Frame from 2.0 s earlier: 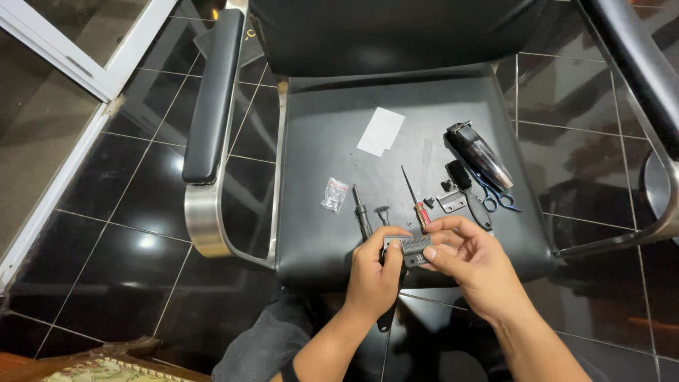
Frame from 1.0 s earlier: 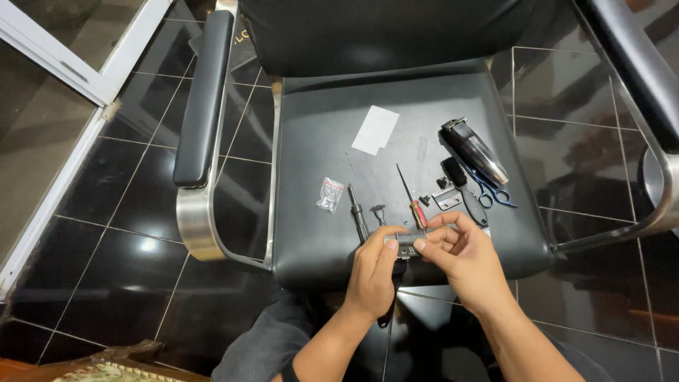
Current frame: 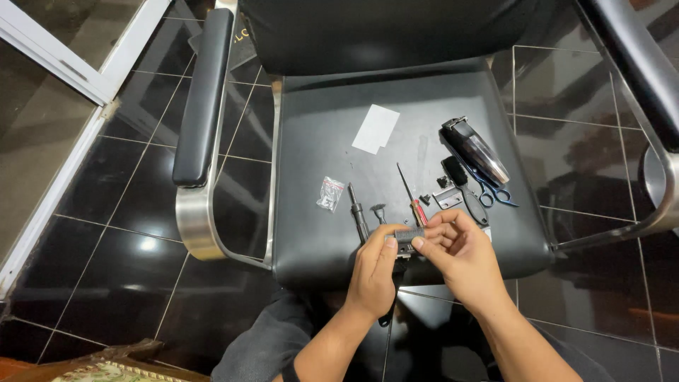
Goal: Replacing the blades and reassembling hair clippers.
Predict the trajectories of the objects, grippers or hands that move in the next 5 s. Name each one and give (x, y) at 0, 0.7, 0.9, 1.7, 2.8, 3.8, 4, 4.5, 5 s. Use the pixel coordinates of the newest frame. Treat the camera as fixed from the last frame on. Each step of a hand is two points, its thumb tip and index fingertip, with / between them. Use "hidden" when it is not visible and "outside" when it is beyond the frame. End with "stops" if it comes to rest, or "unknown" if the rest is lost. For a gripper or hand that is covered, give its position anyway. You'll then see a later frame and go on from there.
gray metal clipper blade plate: (407, 241) (406, 240) (407, 239) (408, 238) (407, 241) (407, 241) (405, 239) (408, 235) (429, 225)
right hand: (416, 242)/(427, 227) (416, 241)/(426, 227) (416, 240)/(426, 228) (419, 239)/(427, 224) (417, 245)/(422, 218) (414, 246)/(417, 233) (413, 245)/(420, 225) (420, 240)/(420, 225) (438, 223)/(436, 214)

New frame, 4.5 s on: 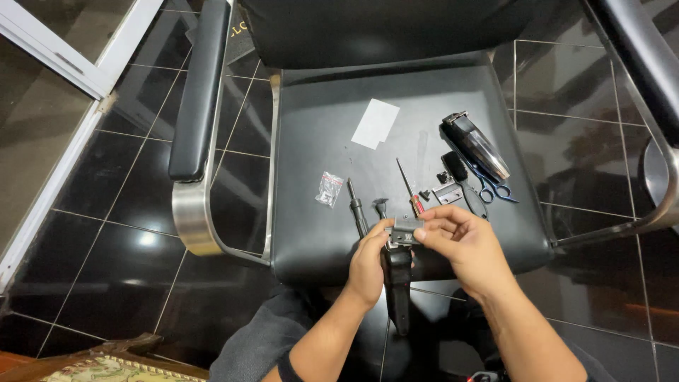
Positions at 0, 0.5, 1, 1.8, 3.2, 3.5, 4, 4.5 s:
gray metal clipper blade plate: (407, 230) (428, 220) hidden hidden (439, 253) (432, 248) (408, 241) (406, 236)
right hand: (420, 235)/(420, 220) (438, 218)/(436, 209) (407, 235)/(412, 236) (409, 234)/(412, 239) (435, 228)/(425, 237) (442, 240)/(432, 230) (424, 244)/(426, 225) (416, 241)/(432, 212)

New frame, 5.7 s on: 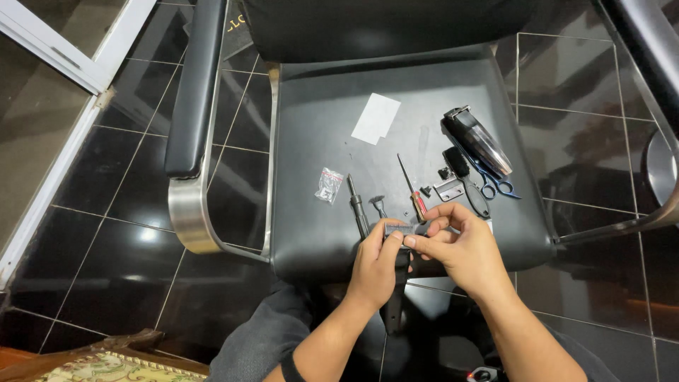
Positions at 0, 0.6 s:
right hand: (412, 239)/(425, 220) (416, 245)/(413, 229)

